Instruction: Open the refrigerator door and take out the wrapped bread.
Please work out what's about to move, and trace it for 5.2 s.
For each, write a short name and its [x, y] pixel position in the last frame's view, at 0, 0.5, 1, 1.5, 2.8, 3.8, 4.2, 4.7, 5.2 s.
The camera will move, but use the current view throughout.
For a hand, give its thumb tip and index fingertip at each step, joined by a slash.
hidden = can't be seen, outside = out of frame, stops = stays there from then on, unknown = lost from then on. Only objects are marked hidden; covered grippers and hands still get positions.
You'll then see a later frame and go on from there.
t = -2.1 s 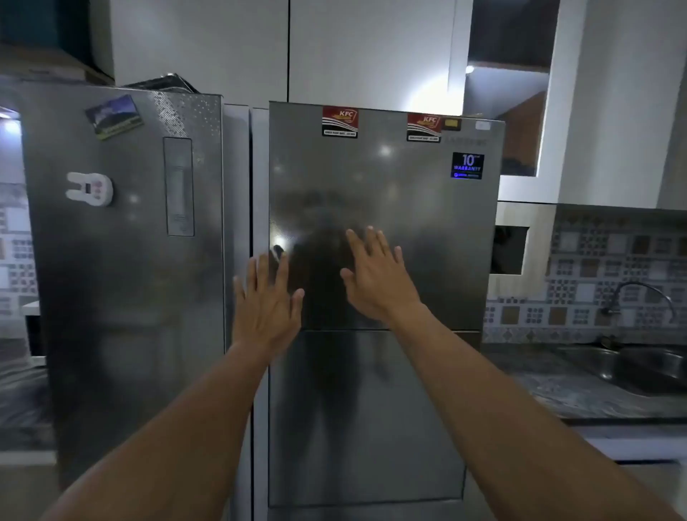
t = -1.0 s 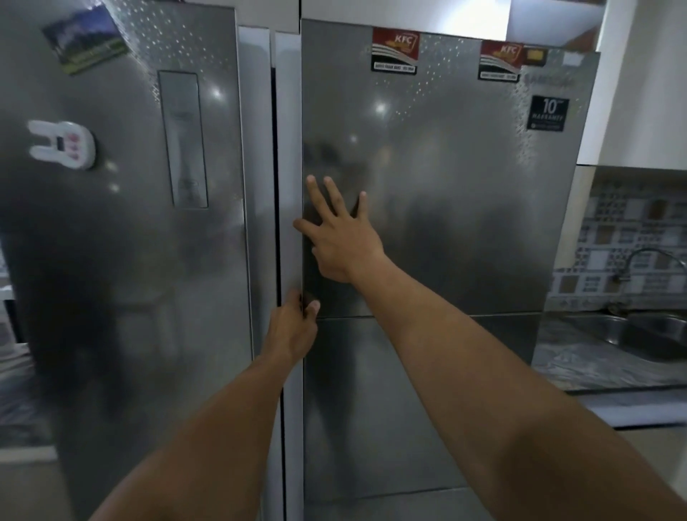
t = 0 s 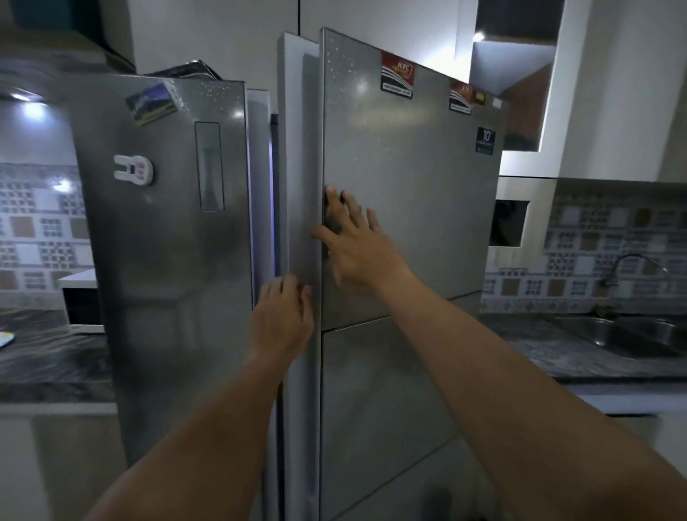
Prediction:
steel refrigerator door with bottle racks: [403, 295] [404, 340] [444, 373] [491, 391] [591, 362] [588, 348] [598, 346] stops
left hand: [304, 290]/[301, 297] [329, 309]/[335, 287] [376, 320]/[379, 290] [468, 342]/[464, 322] [594, 340]/[574, 291] [632, 332]/[616, 284] [638, 327]/[629, 281] [657, 324]/[642, 279] [643, 319]/[634, 274]
right hand: [333, 256]/[314, 229] [387, 249]/[392, 224] [452, 292]/[500, 216] [586, 326]/[644, 257] outside outside outside outside outside

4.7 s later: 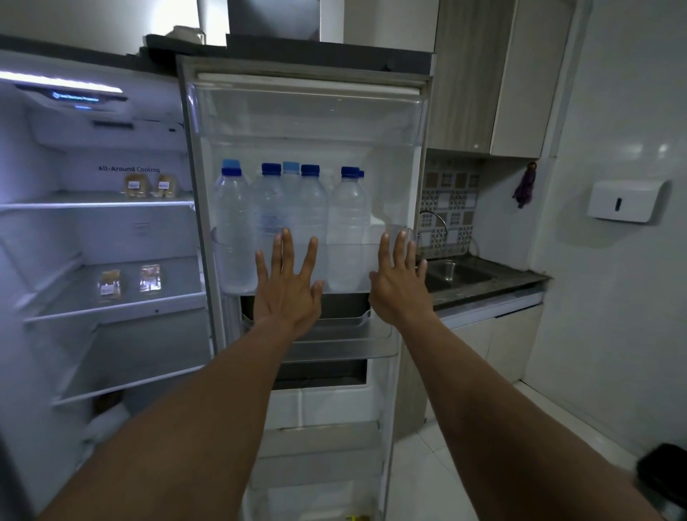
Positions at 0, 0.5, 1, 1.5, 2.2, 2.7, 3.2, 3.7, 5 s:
plastic-wrapped bread: [110, 284] [110, 284] [110, 284] [110, 284] [110, 284] [110, 284] [110, 281] [109, 281] [60, 252]
plastic-wrapped bread: [150, 278] [150, 278] [150, 278] [150, 278] [150, 278] [150, 278] [148, 275] [150, 274] [124, 251]
left hand: [322, 275]/[307, 234] [303, 272]/[291, 229] [102, 279]/[81, 230] [25, 291]/[15, 258] [86, 278]/[69, 263] [111, 284]/[90, 275] [121, 285]/[92, 281] [124, 290]/[91, 285] [80, 267]/[39, 261]
right hand: [374, 273]/[389, 233] [339, 258]/[358, 216] [173, 259]/[191, 213] [78, 277]/[96, 241] [132, 276]/[148, 263] [137, 280]/[152, 271] [134, 282]/[161, 273] [132, 285]/[165, 274] [103, 269]/[143, 253]

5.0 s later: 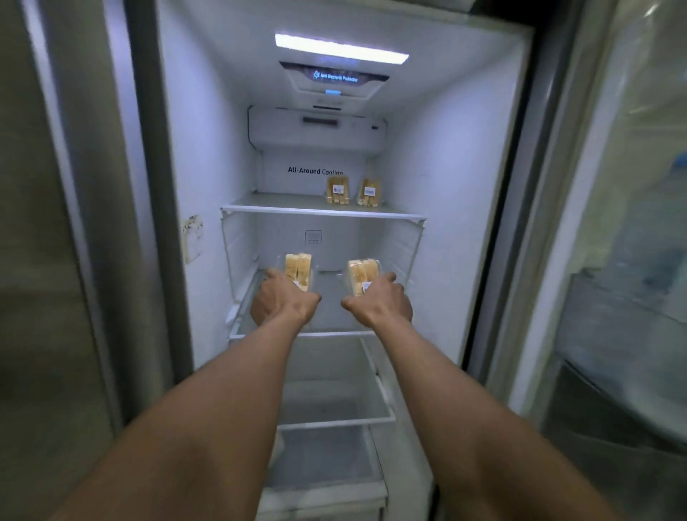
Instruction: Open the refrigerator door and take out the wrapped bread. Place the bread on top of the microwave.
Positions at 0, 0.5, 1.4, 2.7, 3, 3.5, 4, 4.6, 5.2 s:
plastic-wrapped bread: [297, 272] [258, 344] hidden hidden outside outside outside outside outside
plastic-wrapped bread: [364, 277] [394, 322] hidden outside outside outside outside outside [13, 251]
left hand: [317, 294]/[275, 279] [307, 385]/[211, 358] unknown
right hand: [344, 301]/[385, 283] [365, 386]/[432, 328] unknown

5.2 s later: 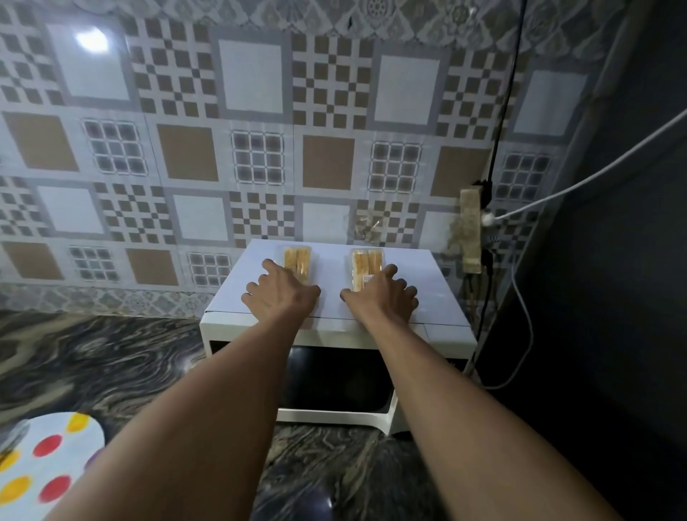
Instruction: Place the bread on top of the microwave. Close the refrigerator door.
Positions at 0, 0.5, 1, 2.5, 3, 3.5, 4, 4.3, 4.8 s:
left hand: [313, 289]/[270, 270] [325, 277]/[270, 261] [357, 251]/[320, 226] unknown
right hand: [344, 291]/[386, 277] [338, 279]/[386, 269] [403, 276]/[427, 260] unknown

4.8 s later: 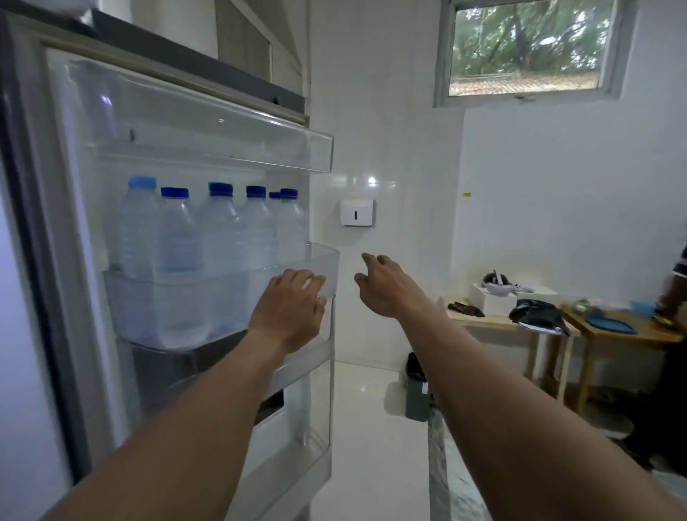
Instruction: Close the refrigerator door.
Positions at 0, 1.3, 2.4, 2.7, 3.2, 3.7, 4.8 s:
steel refrigerator door with bottle racks: [199, 328] [218, 333] [250, 355] [258, 383] [238, 393] [194, 413] outside
left hand: [320, 300]/[318, 281] [344, 256]/[334, 265] [373, 298]/[338, 282] [358, 338]/[318, 305] [372, 333]/[327, 271] [417, 289]/[354, 209] unknown
right hand: [362, 275]/[368, 259] [340, 229]/[331, 218] [378, 266]/[368, 223] [397, 274]/[385, 218] [406, 242]/[419, 173] [398, 219]/[383, 158] [46, 305]/[29, 173]

